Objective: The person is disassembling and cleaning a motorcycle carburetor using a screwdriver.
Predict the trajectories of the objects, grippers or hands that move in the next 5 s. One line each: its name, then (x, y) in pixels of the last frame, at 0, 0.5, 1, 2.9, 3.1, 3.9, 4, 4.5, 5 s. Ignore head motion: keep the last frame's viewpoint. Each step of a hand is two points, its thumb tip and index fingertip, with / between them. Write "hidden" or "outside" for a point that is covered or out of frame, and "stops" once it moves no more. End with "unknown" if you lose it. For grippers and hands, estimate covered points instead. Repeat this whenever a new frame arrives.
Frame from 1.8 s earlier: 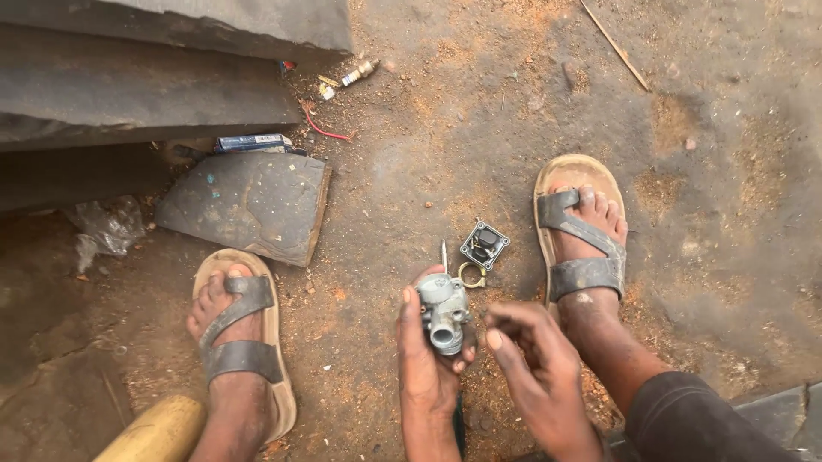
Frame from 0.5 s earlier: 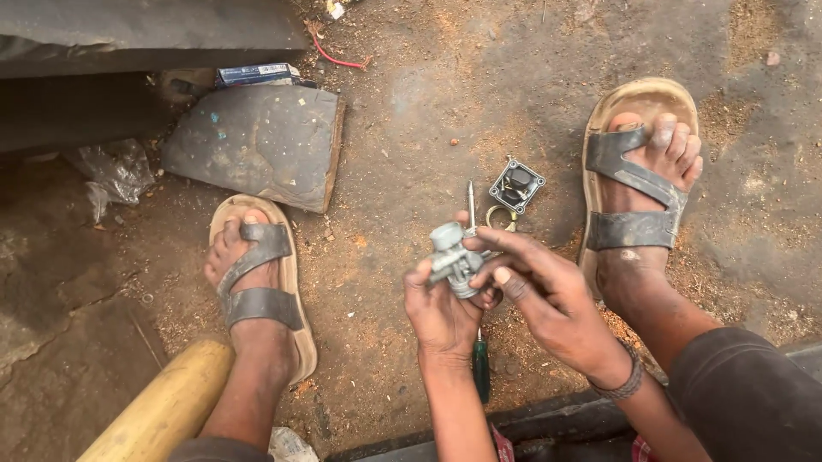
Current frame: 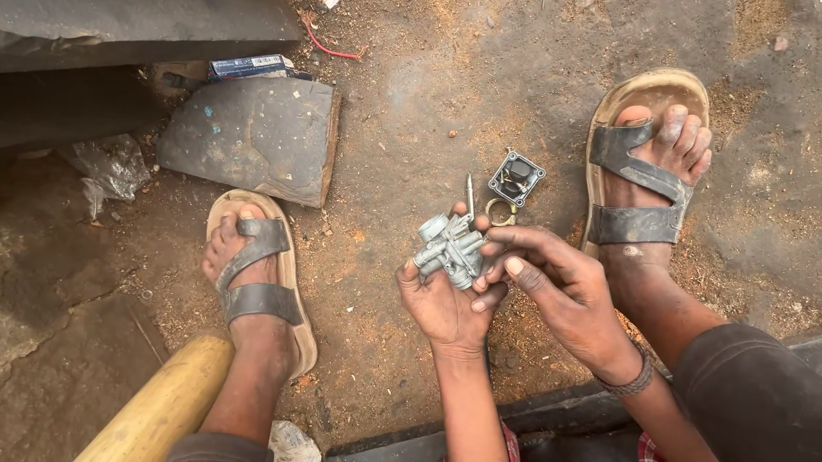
silver carburetor body: (450, 250) (447, 272) (465, 263) (508, 212) (505, 223) (482, 202) (475, 205) (438, 206) (448, 203)
left hand: (406, 261)/(457, 206) (412, 268)/(461, 226) (414, 268)/(476, 213) (505, 257)/(509, 245) (497, 255)/(494, 252) (469, 229)/(450, 204) (461, 228)/(440, 202) (432, 225)/(415, 207) (449, 228)/(437, 203)
right hand: (512, 267)/(494, 233) (509, 292)/(490, 275) (528, 276)/(512, 260) (557, 224)/(530, 209) (557, 221)/(536, 208) (527, 233)/(524, 219) (523, 230)/(521, 216) (520, 226)/(512, 224) (471, 235)/(469, 212)

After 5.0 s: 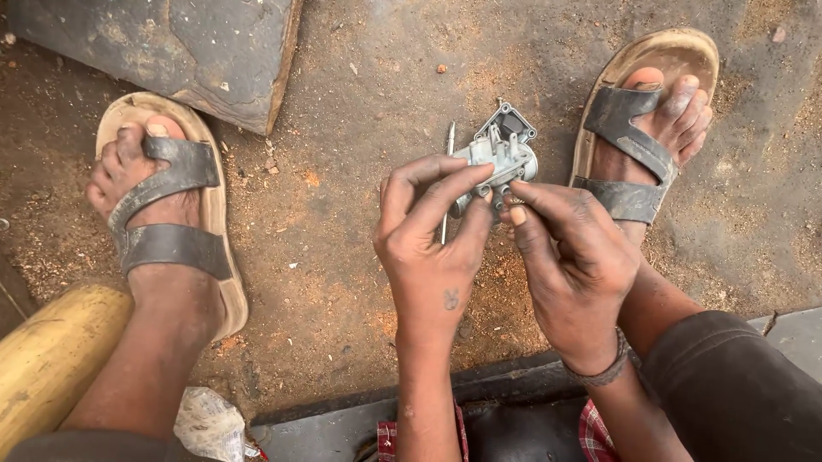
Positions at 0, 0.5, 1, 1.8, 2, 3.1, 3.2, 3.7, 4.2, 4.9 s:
silver carburetor body: (495, 167) (485, 174) (490, 175) (497, 174) (497, 169) (475, 186) (481, 187) (526, 215) (477, 214) (468, 231)
small brass screw with spring: hidden hidden (507, 190) (511, 191) (508, 191) (554, 192) (567, 183) (589, 166) (541, 198) (491, 247)
left hand: (486, 200)/(485, 166) (483, 197)/(456, 136) (493, 200)/(473, 147) (504, 197)/(482, 159) (500, 190)/(483, 159) (464, 200)/(448, 168) (472, 201)/(446, 158) (499, 222)/(491, 179) (423, 207)/(468, 146) (421, 220)/(476, 194)
right hand: (519, 213)/(522, 182) (502, 207)/(506, 187) (509, 200)/(523, 189) (515, 198)/(525, 182) (513, 198)/(516, 180) (561, 196)/(570, 190) (574, 190)/(587, 180) (601, 178)/(599, 169) (558, 209)/(549, 200) (501, 256)/(510, 237)

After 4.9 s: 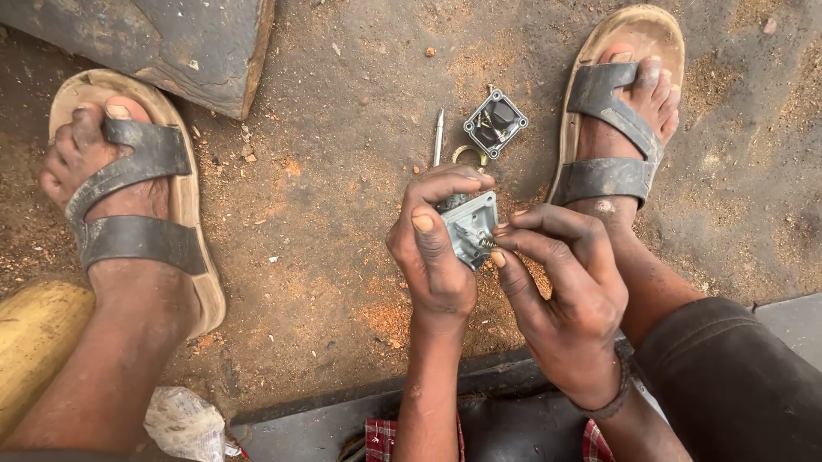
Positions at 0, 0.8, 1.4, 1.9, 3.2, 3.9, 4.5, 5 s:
silver carburetor body: (467, 227) (466, 221) (473, 221) (448, 225) (446, 242) (482, 244) (486, 265) (508, 249)
small brass screw with spring: (489, 244) (481, 240) (496, 238) (505, 253) (505, 285) (491, 282) hidden hidden
left hand: (418, 216)/(474, 186) (420, 208)/(468, 179) (439, 199)/(479, 179) (364, 188)/(440, 182) (388, 184)/(433, 188) (416, 195)/(483, 200) (432, 173)/(509, 222) (430, 173)/(522, 199)
right hand: (499, 253)/(510, 233) (489, 249)/(494, 229) (499, 244)/(513, 229) (518, 257)/(524, 244) (513, 293)/(523, 278) (496, 292)/(505, 279) (496, 306)/(525, 251) (493, 284)/(520, 206)

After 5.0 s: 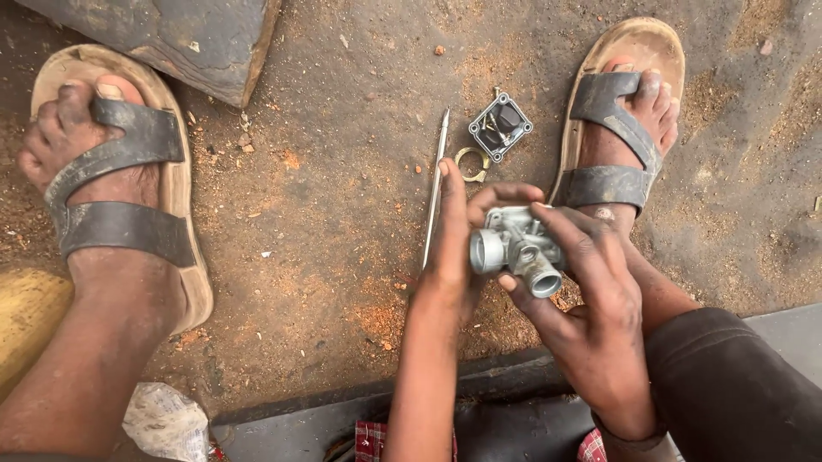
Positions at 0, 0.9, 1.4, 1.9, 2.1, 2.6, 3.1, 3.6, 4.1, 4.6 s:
silver carburetor body: (518, 248) (549, 221) (471, 221) (395, 348) (392, 348) (393, 301) (397, 272) (328, 271) (380, 260) (360, 254)
black twin carburetor float: (501, 126) (501, 126) (501, 126) (501, 126) (501, 126) (501, 126) (501, 126) (501, 126) (498, 122) (510, 143)
small silver bolt: hidden hidden hidden hidden hidden (522, 141) (514, 136) (464, 205) (481, 197) (481, 197)
left hand: (440, 169)/(531, 199) (540, 216)/(543, 184) (415, 210)/(454, 181) (377, 295)/(404, 282) (378, 284)/(400, 279) (388, 258)/(401, 243) (396, 234)/(402, 227) (309, 245)/(327, 231) (338, 241)/(380, 221) (318, 241)/(356, 215)
right hand: (501, 282)/(534, 204) (530, 251)/(584, 188) (549, 275)/(633, 201) (524, 165)/(540, 144) (507, 155)/(526, 138) (525, 150)/(535, 139) (522, 152)/(532, 146) (485, 192)/(483, 189) (525, 130)/(538, 102) (533, 149)/(547, 130)

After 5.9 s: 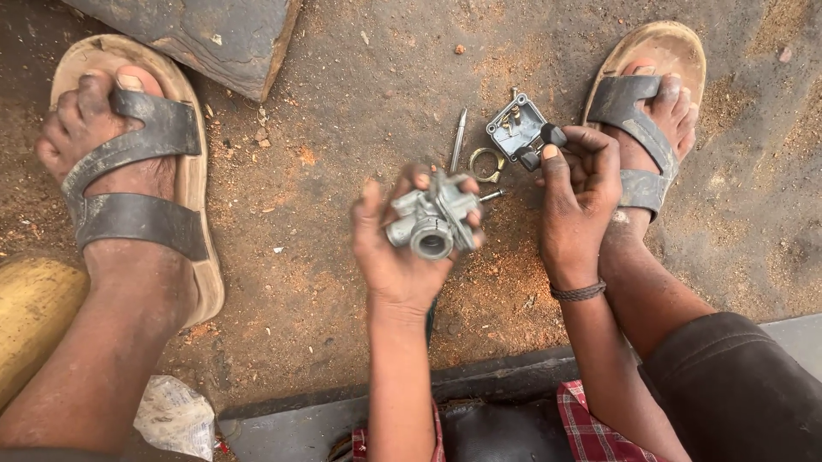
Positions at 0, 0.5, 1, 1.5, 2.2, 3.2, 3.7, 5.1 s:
silver carburetor body: (433, 217) (486, 252) (309, 236) (316, 245) (400, 226) (400, 225) (411, 226) (398, 183)
black twin carburetor float: (541, 146) (539, 146) (544, 150) (539, 153) (521, 217) (523, 264) (582, 297) (499, 240)
left hand: (368, 182)/(424, 185) (421, 171)/(489, 217) (279, 192)/(332, 215) (281, 192)/(325, 213) (357, 175)/(406, 195) (363, 174)/(404, 191) (380, 171)/(418, 190) (360, 188)/(384, 146)
right hand: (550, 150)/(566, 136) (547, 147)/(563, 132) (548, 150)/(567, 134) (541, 156)/(561, 136) (523, 231)/(540, 192) (536, 272)/(530, 228) (573, 296)/(556, 202) (522, 264)/(521, 221)

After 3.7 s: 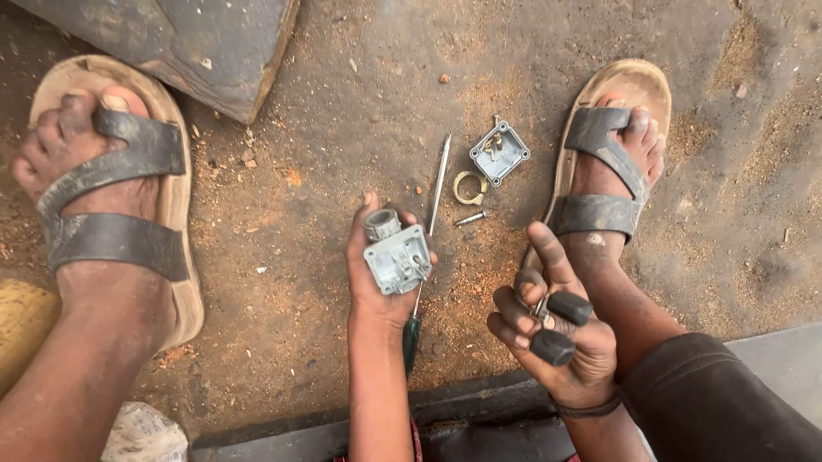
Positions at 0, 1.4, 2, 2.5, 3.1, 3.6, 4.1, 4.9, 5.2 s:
silver carburetor body: (396, 254) (383, 212) (389, 216) (387, 207) (402, 213) (392, 198) (392, 197) (383, 198) (383, 198)
black twin carburetor float: (559, 326) (480, 268) (465, 273) (505, 244) (520, 231) (522, 233) (531, 231) (488, 231) (488, 233)
left hand: (365, 200)/(402, 218) (346, 218)/(370, 175) (353, 223)/(373, 176) (396, 211)/(353, 181) (436, 219)/(386, 201) (413, 193)/(377, 176) (410, 191)/(368, 167) (493, 274)/(485, 192) (481, 264)/(493, 199)
right hand: (551, 323)/(533, 232) (503, 290)/(502, 248) (488, 294)/(486, 255) (529, 260)/(502, 242) (535, 251)/(510, 248) (536, 255)/(513, 249) (538, 250)/(519, 248) (502, 257)/(510, 224) (501, 256)/(510, 221)

